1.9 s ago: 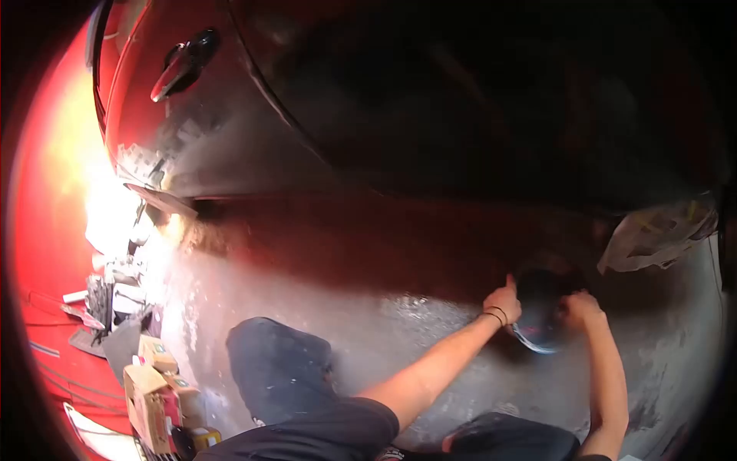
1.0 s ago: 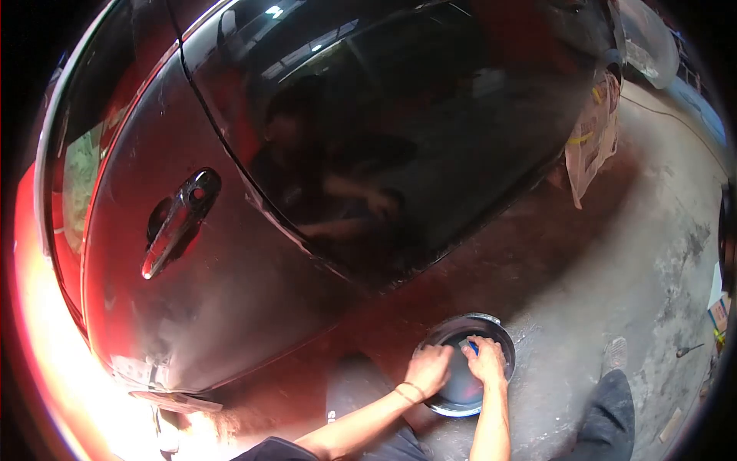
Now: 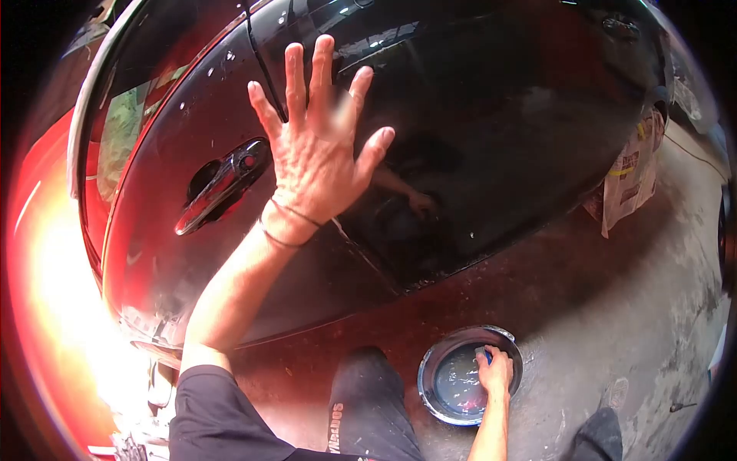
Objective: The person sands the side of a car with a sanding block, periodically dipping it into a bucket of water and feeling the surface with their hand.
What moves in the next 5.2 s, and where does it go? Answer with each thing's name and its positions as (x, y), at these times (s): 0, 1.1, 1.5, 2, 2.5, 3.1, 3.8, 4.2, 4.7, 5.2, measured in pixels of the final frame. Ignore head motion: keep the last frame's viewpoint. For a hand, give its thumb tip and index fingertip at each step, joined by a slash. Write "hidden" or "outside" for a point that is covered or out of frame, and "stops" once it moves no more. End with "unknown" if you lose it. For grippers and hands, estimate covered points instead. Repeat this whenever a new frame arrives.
blue sanding block with sandpaper: (485, 356) (492, 299) (525, 151) (523, 183) (520, 210) (569, 170) (549, 202) (559, 207) (576, 190) (595, 164)
left hand: (386, 130)/(369, 69) (355, 137)/(401, 110) (368, 134)/(402, 93) (384, 133)/(413, 91) (378, 131)/(403, 89) (374, 130)/(401, 89) (391, 134)/(418, 92) (392, 140)/(414, 95) (391, 136)/(412, 91) (382, 136)/(404, 89)
right hand: (479, 356)/(488, 347) (492, 300)/(502, 291) (506, 151)/(533, 148) (509, 189)/(534, 185) (512, 215)/(528, 209) (562, 170)/(579, 168) (535, 205)/(554, 199) (546, 207)/(563, 202) (565, 191)/(580, 187) (586, 168)/(600, 162)

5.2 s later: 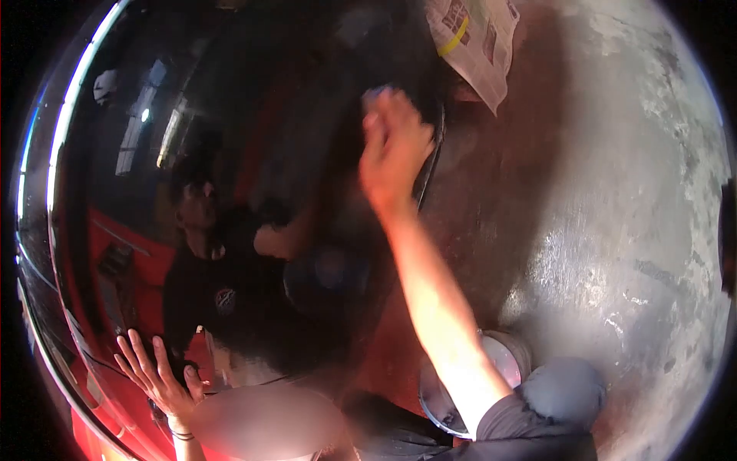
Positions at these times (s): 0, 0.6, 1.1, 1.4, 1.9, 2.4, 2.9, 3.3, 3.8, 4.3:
blue sanding block with sandpaper: (380, 103) (295, 118) (350, 102) (378, 121) (435, 98) (408, 133) (419, 141) (424, 135) (422, 57) (438, 134)
right hand: (374, 120)/(384, 91) (300, 147)/(297, 114) (344, 127)/(355, 92) (370, 132)/(383, 102) (433, 103)/(437, 88) (407, 149)/(412, 125) (416, 154)/(424, 134) (418, 145)/(428, 128) (423, 70)/(428, 52) (434, 135)/(442, 124)

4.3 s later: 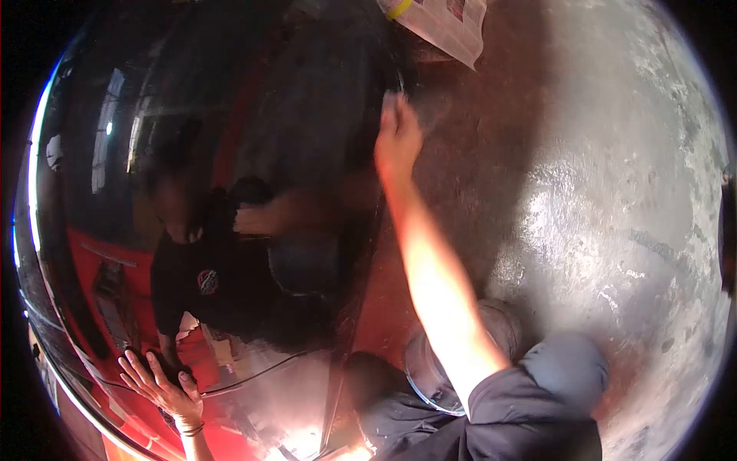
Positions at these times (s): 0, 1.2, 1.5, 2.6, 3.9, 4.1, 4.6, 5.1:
blue sanding block with sandpaper: (394, 105) (374, 219) (386, 175) (347, 177) (344, 167) (371, 54) (379, 163) (370, 166)
right hand: (389, 107)/(398, 93) (366, 226)/(377, 209) (376, 182)/(386, 165) (338, 182)/(344, 170) (340, 185)/(343, 159) (365, 58)/(375, 44) (374, 172)/(382, 155) (365, 177)/(376, 156)

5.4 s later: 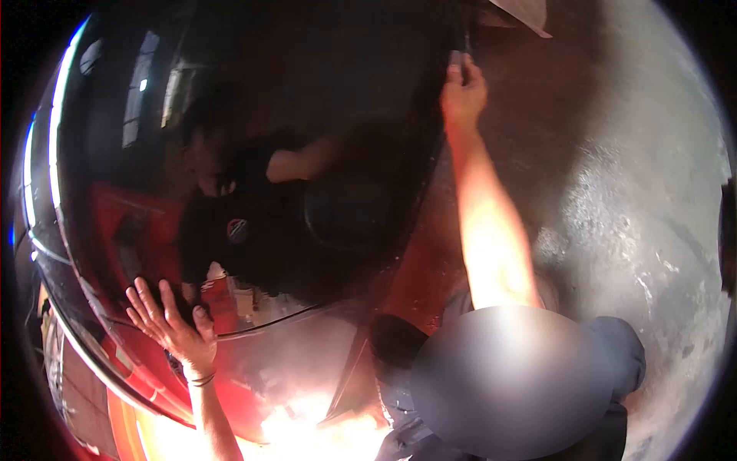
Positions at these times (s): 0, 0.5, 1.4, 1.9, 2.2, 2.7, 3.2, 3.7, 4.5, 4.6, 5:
blue sanding block with sandpaper: (461, 65) (453, 52) (426, 79) (467, 237) (489, 289) (483, 284) (381, 294) (336, 306) (377, 260) (380, 242) (380, 240)
left hand: (193, 306)/(160, 278) (192, 305)/(160, 278) (189, 306)/(158, 279) (201, 331)/(180, 322) (443, 370)/(444, 348) (514, 304)/(511, 296) (275, 352)/(276, 348) (215, 326)/(208, 306) (224, 332)/(213, 313) (234, 332)/(223, 321) (230, 335)/(216, 314)
right hand: (453, 65)/(461, 55) (445, 59)/(453, 44) (415, 90)/(429, 67) (468, 241)/(474, 223) (492, 291)/(496, 274) (490, 305)/(489, 267) (372, 305)/(386, 284) (324, 312)/(336, 298) (369, 261)/(377, 245) (372, 255)/(380, 238) (367, 245)/(377, 230)

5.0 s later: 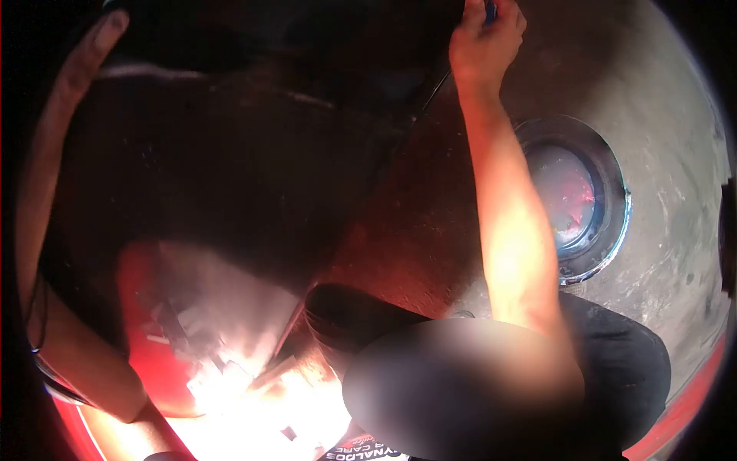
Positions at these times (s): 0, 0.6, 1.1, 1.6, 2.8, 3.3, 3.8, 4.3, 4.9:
blue sanding block with sandpaper: (486, 9) (383, 65) (400, 96) (486, 2) (466, 14) outside outside (343, 10) hidden
right hand: (461, 11)/outside (383, 93)/(377, 71) (396, 102)/(391, 83) outside (449, 17)/outside outside outside (333, 44)/outside unknown

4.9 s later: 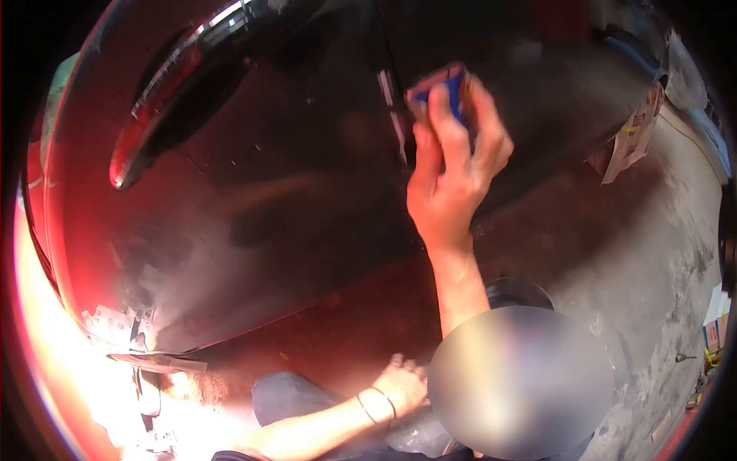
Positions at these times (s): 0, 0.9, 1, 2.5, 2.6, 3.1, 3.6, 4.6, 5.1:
blue sanding block with sandpaper: (440, 98) (540, 144) (543, 156) (552, 179) (531, 190) (518, 195) (504, 204) (485, 219) hidden
left hand: (417, 400)/(422, 382) (412, 362)/(408, 357) (410, 362)/(408, 358) (389, 359)/(394, 352) (385, 362)/(387, 357) (392, 447)/(402, 443) (404, 433)/(393, 441) outside outside
right hand: (420, 130)/(429, 98) (515, 140)/(534, 130) (535, 159)/(546, 152) (546, 171)/(561, 175) (523, 189)/(542, 181) (507, 195)/(525, 186) (492, 206)/(512, 196) (484, 205)/(497, 199) (495, 199)/(505, 194)

